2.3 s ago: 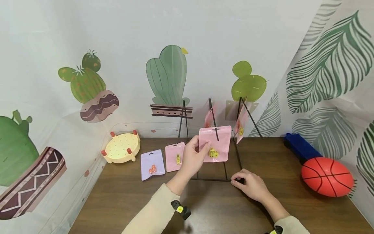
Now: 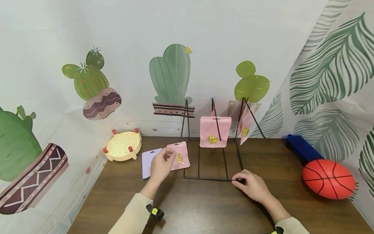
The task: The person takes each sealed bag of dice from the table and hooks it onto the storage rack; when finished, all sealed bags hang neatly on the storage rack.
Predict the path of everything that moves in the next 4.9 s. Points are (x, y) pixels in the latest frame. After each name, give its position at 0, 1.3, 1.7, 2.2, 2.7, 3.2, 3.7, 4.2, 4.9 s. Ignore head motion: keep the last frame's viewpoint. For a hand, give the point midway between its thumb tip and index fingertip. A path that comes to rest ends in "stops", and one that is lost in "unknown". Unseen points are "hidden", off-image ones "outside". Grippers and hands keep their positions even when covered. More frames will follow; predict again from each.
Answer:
purple bag of orange dice: (150, 162) (153, 161) (155, 160) (156, 160) (157, 160) (157, 157) (164, 156) (175, 159) (179, 155)
left hand: (175, 153) (150, 166) (152, 167) (151, 163) (147, 160) (147, 160) (152, 160) (161, 162) (166, 158)

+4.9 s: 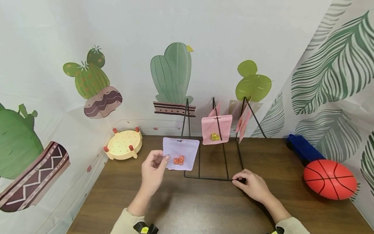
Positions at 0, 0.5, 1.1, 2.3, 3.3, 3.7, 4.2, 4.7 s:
purple bag of orange dice: (180, 154) (181, 147) (183, 134) (186, 120) stops
left hand: (167, 157) (169, 151) (173, 139) (177, 131) (167, 149) (170, 151) (175, 151) (175, 153)

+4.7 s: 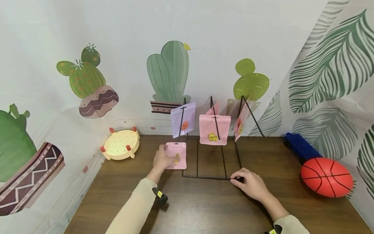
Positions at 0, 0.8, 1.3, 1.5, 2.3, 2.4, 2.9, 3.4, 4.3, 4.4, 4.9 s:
pink bag of yellow dice: (176, 156) (174, 159) (174, 159) (175, 159) (177, 158) (177, 158) (176, 157) (179, 155) (182, 140) (182, 138) (184, 132)
left hand: (173, 152) (166, 155) (166, 155) (167, 155) (167, 153) (167, 153) (165, 152) (167, 150) (171, 138) (172, 136) (173, 131)

